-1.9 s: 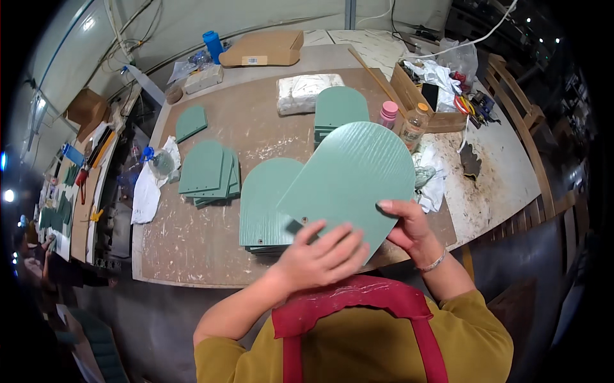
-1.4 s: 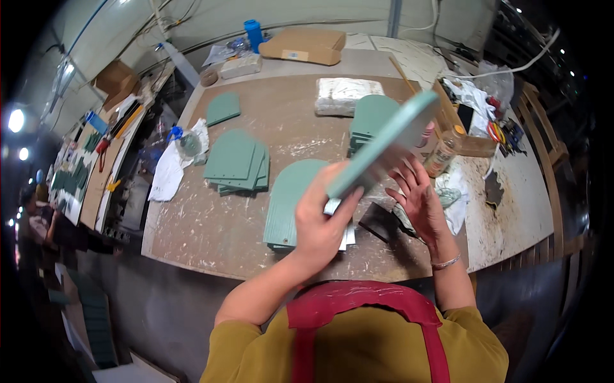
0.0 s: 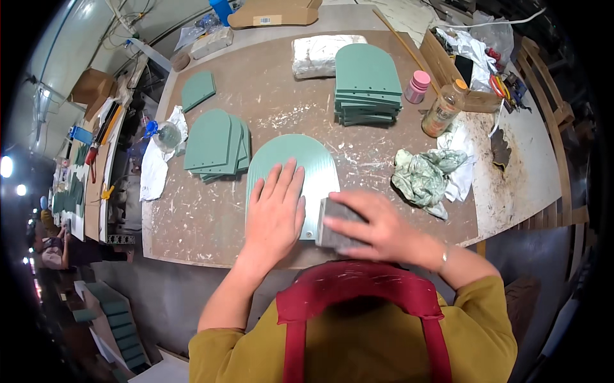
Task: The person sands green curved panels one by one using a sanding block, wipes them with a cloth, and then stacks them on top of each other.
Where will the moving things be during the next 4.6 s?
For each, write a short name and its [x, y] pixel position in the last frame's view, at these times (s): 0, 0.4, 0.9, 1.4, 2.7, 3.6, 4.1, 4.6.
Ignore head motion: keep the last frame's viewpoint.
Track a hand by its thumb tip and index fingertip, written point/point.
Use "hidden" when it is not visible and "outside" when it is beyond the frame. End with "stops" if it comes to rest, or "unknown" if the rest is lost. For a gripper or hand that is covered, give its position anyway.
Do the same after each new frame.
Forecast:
gray sanding block: [338, 224] [322, 154] [242, 142] [215, 261] [320, 134] [322, 139] [316, 144] [315, 145]
left hand: [299, 202]/[298, 171] [300, 200]/[300, 170] [332, 216]/[326, 189] [348, 244]/[347, 213] [332, 238]/[335, 207] [290, 175]/[282, 133] [293, 175]/[284, 133] [292, 179]/[286, 135]
right hand: [353, 229]/[341, 195] [324, 161]/[324, 130] [264, 155]/[267, 141] [269, 249]/[244, 241] [328, 139]/[318, 113] [320, 153]/[315, 122] stops

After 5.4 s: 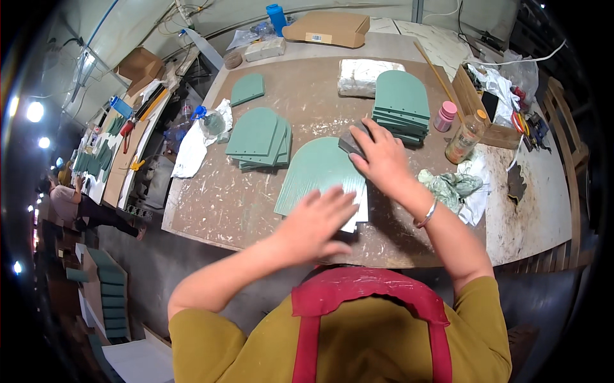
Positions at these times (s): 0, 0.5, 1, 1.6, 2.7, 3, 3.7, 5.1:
green arched panel: [321, 179] [319, 181] [301, 170] [310, 189] [314, 186] [312, 190] [394, 89] [403, 88]
gray sanding block: [354, 141] [365, 120] [385, 146] [294, 140] [334, 140] [287, 150] [442, 199] [383, 135]
left hand: [343, 241]/[355, 204] [335, 228]/[349, 209] [263, 179]/[263, 170] [280, 196]/[273, 181] [334, 243]/[342, 210] [325, 225]/[341, 206] [410, 120]/[427, 108] [343, 174]/[343, 146]
right hand: [355, 158]/[355, 129] [364, 130]/[365, 107] [381, 147]/[382, 132] [297, 156]/[294, 133] [335, 147]/[335, 130] [292, 168]/[286, 148] [443, 204]/[444, 190] [378, 143]/[381, 126]

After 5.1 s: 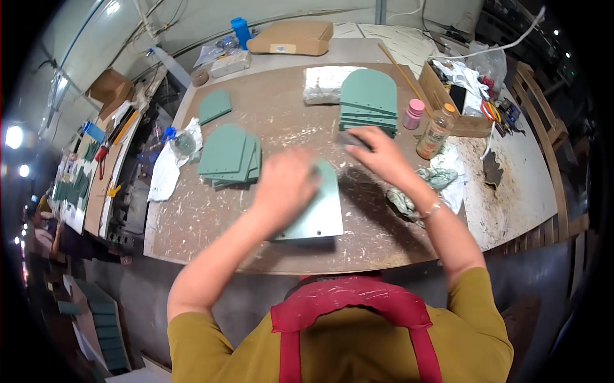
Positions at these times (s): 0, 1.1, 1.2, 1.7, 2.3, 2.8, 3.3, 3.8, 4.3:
green arched panel: [309, 201] [309, 201] [309, 201] [309, 201] [309, 201] [309, 201] [309, 201] [309, 201] [259, 144]
gray sanding block: [353, 141] [275, 157] [259, 222] [244, 198] [254, 207] [297, 135] [336, 158] [342, 151] [400, 202]
left hand: [316, 183]/[313, 156] [341, 236]/[340, 202] [343, 238]/[339, 202] [348, 235]/[344, 202] [341, 236]/[338, 203] [340, 235]/[342, 200] [335, 237]/[337, 201] [334, 236]/[325, 200] [210, 141]/[214, 135]
right hand: [348, 150]/[350, 132] [283, 165]/[276, 151] [274, 228]/[256, 218] [259, 218]/[244, 209] [259, 218]/[254, 209] [292, 145]/[298, 138] [336, 166]/[335, 147] [337, 161]/[338, 141] [398, 201]/[399, 185]

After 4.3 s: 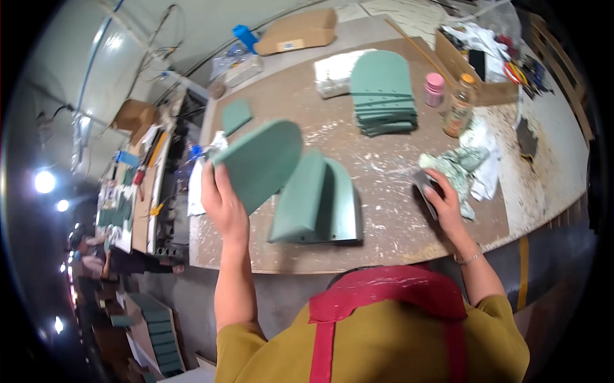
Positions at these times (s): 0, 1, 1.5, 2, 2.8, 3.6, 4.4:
green arched panel: [257, 165] [345, 58] [365, 51] [390, 90] [374, 66] [352, 100] [313, 99]
gray sanding block: [427, 191] [411, 201] [414, 199] [421, 199] [431, 178] [372, 51] [412, 98]
left hand: [218, 165]/[224, 158] [297, 56]/[304, 51] [359, 48]/[359, 32] [389, 135]/[407, 125] [337, 66]/[342, 64] [319, 83]/[327, 80] [260, 95]/[277, 93]
right hand: [425, 190]/[425, 172] [408, 213]/[410, 192] [409, 212]/[412, 190] [417, 212]/[420, 190] [425, 191]/[429, 167] [368, 64]/[376, 38] [411, 92]/[406, 78]

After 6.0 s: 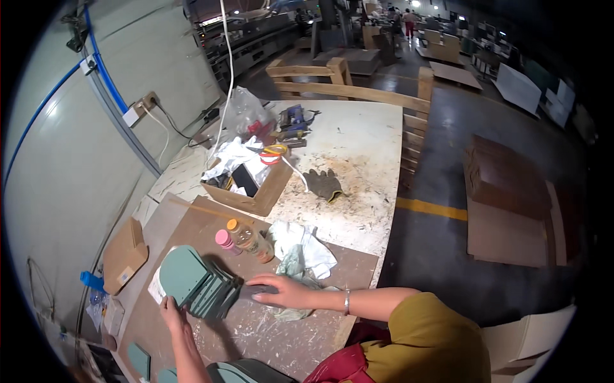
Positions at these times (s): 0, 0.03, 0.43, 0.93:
green arched panel: [181, 274] [183, 272] [177, 287] [177, 287]
green arched panel: [228, 374] [228, 374] [228, 374] outside
gray sanding block: [257, 291] [264, 289] [265, 306] [269, 344]
left hand: [167, 295]/[166, 293] [168, 294]/[167, 293] [172, 321]/[167, 315] [220, 379]/[202, 368]
right hand: [255, 299]/[245, 285] [263, 296]/[254, 283] [266, 313]/[258, 301] [270, 347]/[256, 332]

